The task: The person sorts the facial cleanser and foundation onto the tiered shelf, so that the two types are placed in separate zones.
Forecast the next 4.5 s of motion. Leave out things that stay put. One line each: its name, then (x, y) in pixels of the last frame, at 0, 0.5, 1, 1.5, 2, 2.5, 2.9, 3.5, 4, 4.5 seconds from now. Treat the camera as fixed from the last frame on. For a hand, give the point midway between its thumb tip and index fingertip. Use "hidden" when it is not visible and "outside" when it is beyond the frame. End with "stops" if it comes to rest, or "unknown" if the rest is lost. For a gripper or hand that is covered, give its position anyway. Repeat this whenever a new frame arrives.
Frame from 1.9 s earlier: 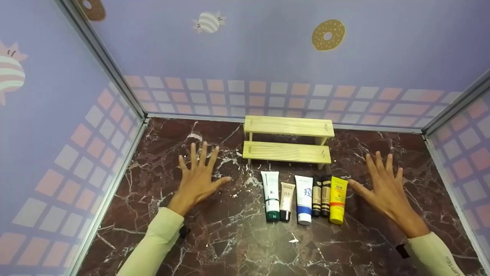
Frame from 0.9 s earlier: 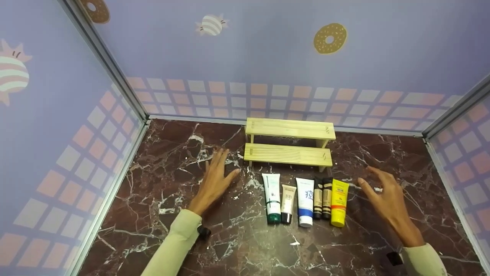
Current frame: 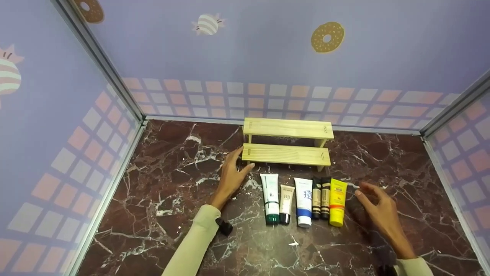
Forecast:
yellow tube: (338, 202) (338, 202) (338, 202) (337, 201) (337, 202) (337, 200) (339, 199) (339, 199) (340, 200) (347, 193)
right hand: (356, 184) (346, 188) (342, 190) (338, 191) (336, 193) (335, 197) (338, 197) (338, 198) (338, 199) (345, 193)

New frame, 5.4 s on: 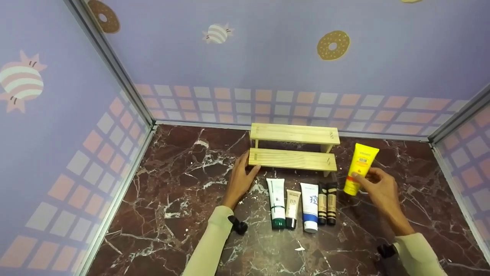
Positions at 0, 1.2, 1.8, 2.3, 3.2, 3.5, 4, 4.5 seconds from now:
yellow tube: (360, 168) (337, 150) (324, 140) (308, 132) (287, 120) (280, 119) (270, 117) (270, 116)
right hand: (354, 169) (331, 151) (317, 141) (302, 135) (280, 122) (273, 120) (265, 119) (265, 118)

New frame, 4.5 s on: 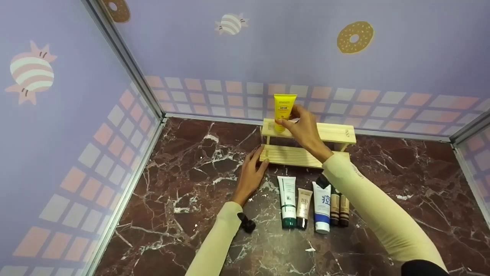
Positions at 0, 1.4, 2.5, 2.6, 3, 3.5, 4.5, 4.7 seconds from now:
right hand: (278, 114) (354, 140) (353, 172) (352, 175) (347, 189) (343, 194) stops

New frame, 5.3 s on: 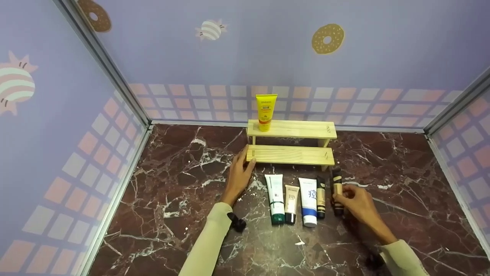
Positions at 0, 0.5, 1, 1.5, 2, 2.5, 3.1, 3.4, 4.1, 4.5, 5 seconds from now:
black and gold foundation tube: (338, 191) (342, 182) (342, 167) (338, 155) (334, 144) (327, 135) (317, 122) (310, 119) (293, 113) (288, 114) (289, 114)
right hand: (334, 190) (338, 181) (336, 169) (332, 156) (326, 146) (320, 139) (309, 129) (303, 124) (287, 115) stops

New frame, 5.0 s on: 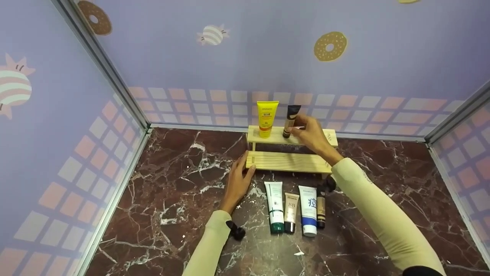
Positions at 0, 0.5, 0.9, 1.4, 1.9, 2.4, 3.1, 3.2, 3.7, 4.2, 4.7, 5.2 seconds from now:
right hand: (284, 123) (286, 123) (293, 123) (307, 135) (314, 146) (320, 160) (321, 181) (321, 182) (322, 187) (319, 191) stops

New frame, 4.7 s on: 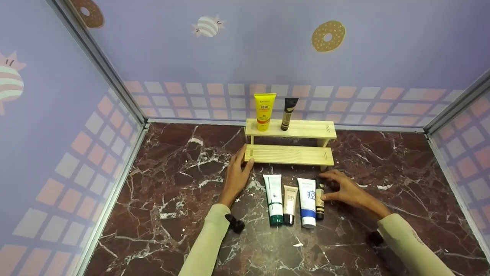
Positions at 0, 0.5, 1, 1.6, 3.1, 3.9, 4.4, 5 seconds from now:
black and gold foundation tube: (320, 199) (320, 199) (326, 198) (332, 191) (337, 159) (337, 145) (332, 134) (320, 122)
right hand: (317, 183) (318, 185) (328, 183) (336, 179) (336, 149) (338, 133) (331, 124) (319, 111)

